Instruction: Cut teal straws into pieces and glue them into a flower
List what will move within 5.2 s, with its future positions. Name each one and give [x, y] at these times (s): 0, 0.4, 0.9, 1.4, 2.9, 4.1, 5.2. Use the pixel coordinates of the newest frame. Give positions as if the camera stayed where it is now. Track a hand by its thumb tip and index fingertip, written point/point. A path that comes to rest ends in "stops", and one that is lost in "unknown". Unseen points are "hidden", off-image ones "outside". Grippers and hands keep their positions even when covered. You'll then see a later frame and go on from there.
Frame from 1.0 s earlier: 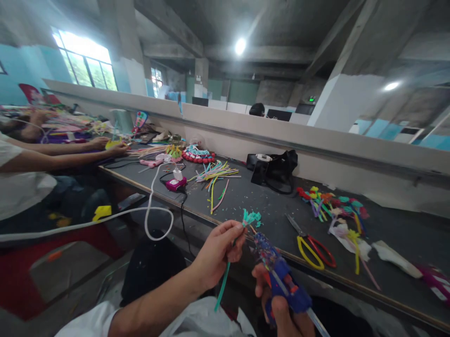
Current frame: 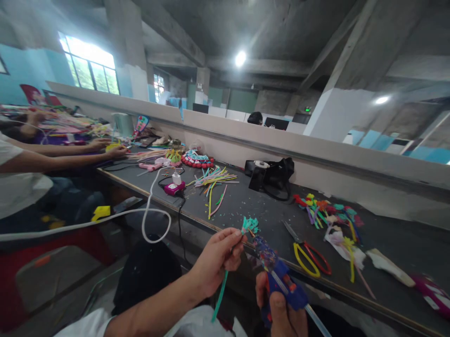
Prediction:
blue hot glue gun: [278, 274] [278, 273] [278, 274] [278, 275] [277, 278] [273, 275] [300, 245]
right hand: [273, 293]/[258, 281] [273, 290]/[258, 287] [273, 292]/[258, 291] [272, 291]/[260, 285] [276, 301]/[258, 287] [263, 292]/[259, 298] [291, 259]/[300, 252]

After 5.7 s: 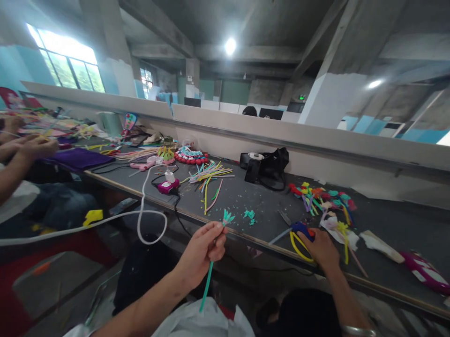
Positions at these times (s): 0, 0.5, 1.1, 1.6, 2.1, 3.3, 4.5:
teal straw flower with stem: [214, 253] [213, 253] [215, 255] [230, 249] [231, 251] stops
small teal straw piece: hidden hidden hidden [265, 206] [249, 222] [255, 220] [247, 222]
left hand: [224, 225]/[227, 233] [223, 227]/[226, 235] [226, 224]/[229, 233] [239, 218]/[242, 227] [240, 219]/[241, 228] [241, 222]/[245, 231] [244, 225]/[241, 234]
right hand: [300, 231]/[309, 231] [274, 221]/[271, 218] [248, 222]/[250, 221] [266, 208]/[261, 203] [252, 225]/[251, 220] [260, 221]/[259, 221] [252, 224]/[252, 223]

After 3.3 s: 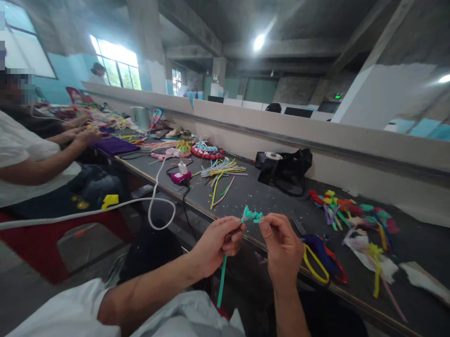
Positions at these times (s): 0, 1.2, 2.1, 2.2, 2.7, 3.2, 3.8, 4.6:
small teal straw piece: [257, 221] [248, 222] [248, 223] [248, 223] [246, 223] hidden hidden hidden
right hand: [263, 223]/[262, 224] [254, 225]/[255, 224] [252, 223]/[254, 224] [252, 224]/[254, 225] [252, 224]/[253, 224] [273, 224]/[268, 226] [279, 222]/[276, 219] [262, 223]/[264, 222]

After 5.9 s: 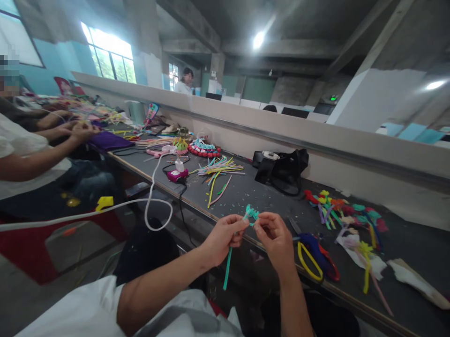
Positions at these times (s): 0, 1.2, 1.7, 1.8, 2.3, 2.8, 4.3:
teal straw flower with stem: [232, 243] [230, 247] [230, 249] [230, 249] [230, 250] [229, 251] [223, 245]
left hand: [251, 222]/[245, 228] [249, 225]/[239, 233] [246, 225]/[249, 234] [247, 226]/[250, 235] [250, 229]/[250, 239] [250, 231]/[249, 241] [239, 221]/[239, 231]
right hand: [257, 227]/[259, 218] [254, 230]/[252, 230] [263, 227]/[261, 229] [261, 226]/[260, 228] [259, 225]/[258, 229] [259, 225]/[259, 231] [273, 217]/[273, 218]

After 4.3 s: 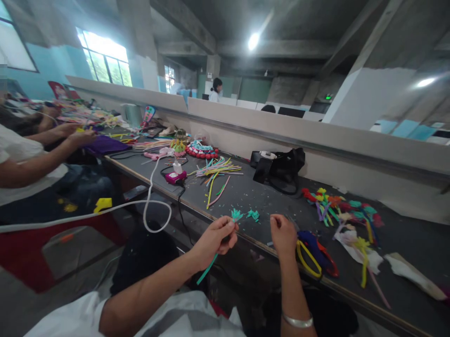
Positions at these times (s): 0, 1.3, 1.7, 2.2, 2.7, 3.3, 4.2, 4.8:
teal straw flower with stem: [221, 245] [232, 237] [232, 237] [228, 243] [228, 246] [230, 250] [231, 249] [222, 243]
left hand: [237, 221]/[237, 230] [248, 215]/[241, 222] [246, 218]/[244, 220] [249, 223]/[241, 231] [245, 223]/[244, 232] [245, 225]/[246, 234] [246, 225]/[244, 236] [236, 224]/[241, 231]
right hand: [271, 216]/[271, 217] [254, 218]/[251, 220] [247, 221]/[243, 226] [250, 225]/[247, 224] [258, 222]/[256, 224] [256, 224]/[254, 227] [255, 223]/[253, 226] [263, 231]/[262, 232]

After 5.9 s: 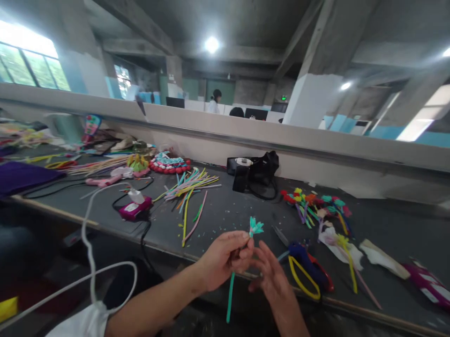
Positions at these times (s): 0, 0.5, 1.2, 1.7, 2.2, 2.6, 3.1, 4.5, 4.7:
teal straw flower with stem: [236, 264] [244, 238] [244, 230] [241, 233] [239, 231] [236, 227] [237, 226] [237, 236] [237, 235]
blue hot glue gun: [305, 261] [305, 261] [305, 261] [305, 261] [305, 261] [302, 253] hidden [289, 247] [290, 248]
left hand: [251, 238]/[250, 251] [260, 216]/[258, 230] [252, 211]/[253, 216] [251, 211]/[252, 215] [247, 212]/[251, 216] [244, 209]/[248, 215] [245, 210]/[248, 216] [248, 217]/[251, 223] [248, 216]/[250, 222]
right hand: [264, 280]/[259, 248] [261, 227]/[258, 226] [265, 239]/[262, 251] [247, 281]/[245, 273] [294, 279]/[298, 265] [303, 256]/[307, 247] unknown

